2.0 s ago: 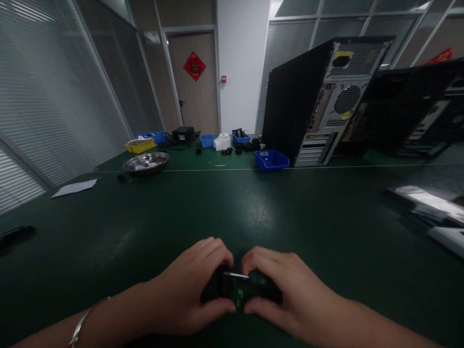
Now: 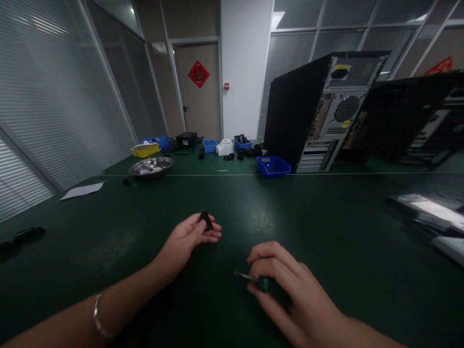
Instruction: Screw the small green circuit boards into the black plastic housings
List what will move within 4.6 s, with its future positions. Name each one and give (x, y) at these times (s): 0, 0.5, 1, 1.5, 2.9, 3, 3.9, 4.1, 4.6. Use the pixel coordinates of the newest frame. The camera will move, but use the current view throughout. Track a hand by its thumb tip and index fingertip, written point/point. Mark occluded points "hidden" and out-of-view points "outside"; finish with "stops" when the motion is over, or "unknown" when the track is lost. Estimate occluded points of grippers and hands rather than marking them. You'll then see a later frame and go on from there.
green-handled screwdriver: (261, 282) (260, 275) (263, 260) (258, 266) (258, 269) (257, 270) (258, 264) (257, 266) (256, 270)
black plastic housing: (207, 221) (175, 201) (220, 238) (224, 250) (225, 251) (226, 253) (225, 254) (224, 252) (226, 259)
small green circuit board: hidden hidden (215, 238) (223, 248) (223, 250) (225, 254) (222, 255) (221, 251) (223, 258)
left hand: (209, 221)/(213, 220) (174, 202)/(181, 198) (219, 240)/(224, 233) (224, 254)/(231, 248) (230, 259)/(237, 247) (231, 263)/(237, 246) (229, 264)/(237, 243) (227, 260)/(236, 248) (227, 265)/(239, 251)
right hand: (259, 290)/(248, 288) (259, 283)/(251, 284) (257, 268)/(244, 256) (256, 274)/(236, 258) (256, 279)/(237, 257) (256, 283)/(237, 255) (256, 272)/(238, 258) (255, 275)/(237, 261) (256, 278)/(236, 264)

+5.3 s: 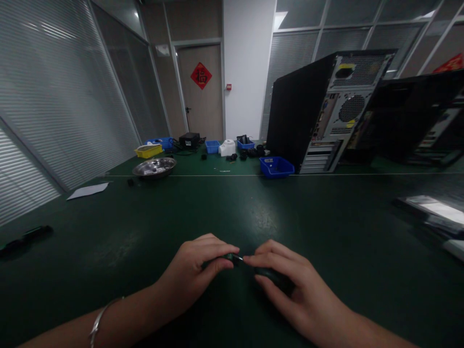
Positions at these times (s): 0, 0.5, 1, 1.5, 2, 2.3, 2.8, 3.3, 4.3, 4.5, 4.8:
green-handled screwdriver: (261, 272) (262, 270) (266, 262) (266, 262) (263, 267) (263, 275) (263, 271) (258, 281) (264, 270) (272, 259) (271, 266)
black plastic housing: (231, 259) (231, 258) (219, 285) (225, 290) (231, 295) (232, 289) (231, 284) (227, 256) (234, 259) (236, 260) (241, 276)
small green circuit board: (229, 257) (230, 282) (232, 311) (237, 322) (240, 304) (241, 294) (244, 280) (247, 289) (252, 278) (256, 266) (253, 275)
left hand: (232, 262)/(244, 254) (230, 256)/(245, 253) (241, 305)/(248, 308) (243, 323)/(253, 319) (242, 337)/(238, 293) (233, 315)/(242, 287) (229, 307)/(240, 283) (225, 270)/(240, 250) (237, 273)/(247, 250) (236, 261)/(251, 258) (245, 266)/(250, 276)
right hand: (260, 277)/(241, 264) (260, 275)/(242, 265) (262, 266)/(247, 255) (261, 268)/(246, 257) (261, 279)/(248, 270) (262, 291)/(253, 281) (262, 288)/(253, 277) (258, 301)/(247, 285) (262, 281)/(253, 277) (264, 267)/(257, 264) (262, 273)/(257, 272)

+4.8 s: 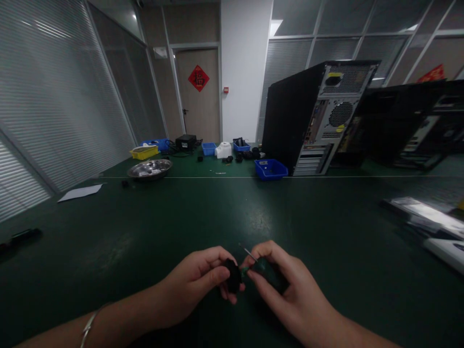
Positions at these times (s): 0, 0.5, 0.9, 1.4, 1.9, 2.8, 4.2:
green-handled screwdriver: (261, 265) (258, 271) (254, 279) (257, 276) (263, 323) (260, 259) (254, 264)
black plastic housing: (232, 276) (234, 276) (233, 274) (232, 273) (223, 258) (228, 262) (235, 273)
small green circuit board: (244, 274) (248, 292) (252, 309) (258, 336) hidden hidden (236, 272)
left hand: (236, 265)/(241, 275) (238, 271)/(246, 275) (238, 263)/(245, 270) (238, 264)/(243, 270) (228, 249)/(232, 253) (232, 256)/(240, 258) (243, 302)/(253, 266)
right hand: (252, 272)/(247, 271) (252, 280)/(245, 279) (251, 286)/(241, 281) (252, 282)/(245, 284) outside/(249, 331) (241, 269)/(244, 262) (235, 289)/(241, 269)

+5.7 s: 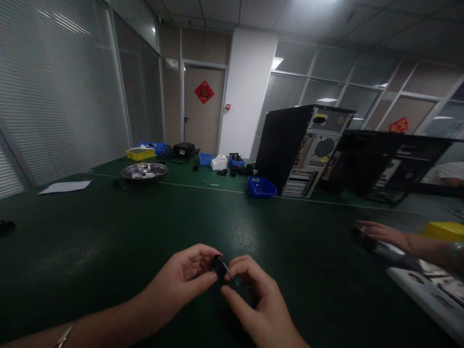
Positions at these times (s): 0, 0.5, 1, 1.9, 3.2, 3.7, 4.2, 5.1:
black plastic housing: (219, 268) (206, 249) (204, 252) (208, 261) (210, 266) (211, 266) (211, 266) (212, 260)
small green circuit board: hidden (203, 250) (201, 252) (208, 260) stops
left hand: (219, 277)/(223, 261) (211, 248)/(215, 247) (208, 252)/(214, 258) (211, 264)/(219, 257) (212, 271)/(220, 265) (215, 273)/(222, 265) (214, 273)/(221, 264) (211, 265)/(221, 250)
right hand: (224, 289)/(225, 284) (225, 284)/(224, 280) (229, 279)/(226, 276) (229, 283)/(217, 264) (230, 287)/(216, 268) (230, 285)/(216, 266) (230, 287)/(216, 270) (230, 299)/(215, 270)

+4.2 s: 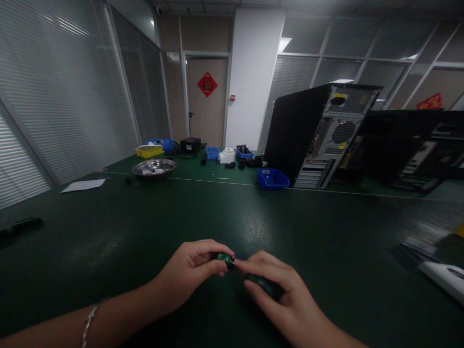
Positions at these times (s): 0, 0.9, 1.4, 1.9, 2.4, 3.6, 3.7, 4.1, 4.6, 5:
green-handled screwdriver: (251, 277) (251, 283) (251, 282) (252, 277) (251, 277) (258, 270) (258, 270) (250, 288) (252, 295) (256, 286)
black plastic housing: (226, 261) (227, 255) (226, 256) (222, 257) (226, 263) (224, 304) (225, 303) (221, 277) (226, 278) (222, 277)
small green circuit board: (225, 259) (224, 257) (223, 256) (222, 257) (224, 261) (238, 300) (238, 300) (238, 300) (238, 300) (239, 293)
left hand: (229, 268)/(237, 259) (226, 260)/(235, 245) (228, 264)/(239, 254) (224, 265)/(237, 256) (228, 267)/(238, 260) (231, 291)/(244, 288) (233, 297)/(241, 282) (230, 294)/(235, 273) (229, 302)/(236, 269) (231, 304)/(240, 274)
right hand: (247, 283)/(231, 265) (248, 295)/(231, 265) (249, 290)/(232, 269) (248, 282)/(232, 264) (248, 283)/(232, 266) (251, 273)/(239, 257) (251, 272)/(239, 259) (247, 316)/(239, 295) (245, 319)/(239, 305) (246, 289)/(240, 294)

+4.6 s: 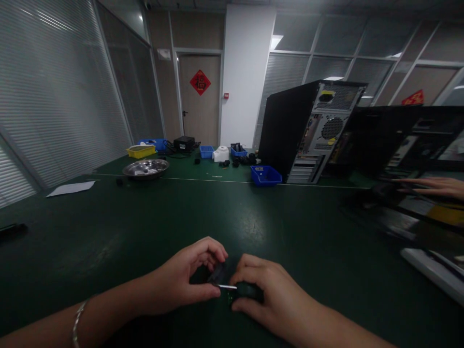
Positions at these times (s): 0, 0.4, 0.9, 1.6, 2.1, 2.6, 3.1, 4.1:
green-handled screwdriver: (243, 289) (247, 280) (250, 269) (245, 278) (246, 283) (249, 270) (251, 269) (245, 269)
black plastic housing: (218, 274) (213, 273) (219, 276) (221, 284) (224, 277) (216, 255) (190, 213) (161, 201)
small green circuit board: (231, 298) (231, 290) (230, 279) (228, 289) hidden hidden hidden hidden
left hand: (220, 297)/(227, 265) (221, 298)/(231, 269) (227, 270)/(228, 281) (232, 279)/(233, 293) (237, 299)/(237, 303) (220, 262)/(228, 245) (190, 213)/(197, 206) (163, 196)/(165, 193)
right hand: (236, 312)/(230, 299) (237, 284)/(231, 289) (235, 274)/(233, 280) (232, 280)/(230, 285) (234, 285)/(228, 288) (238, 273)/(232, 268) (240, 276)/(233, 271) (233, 276)/(228, 273)

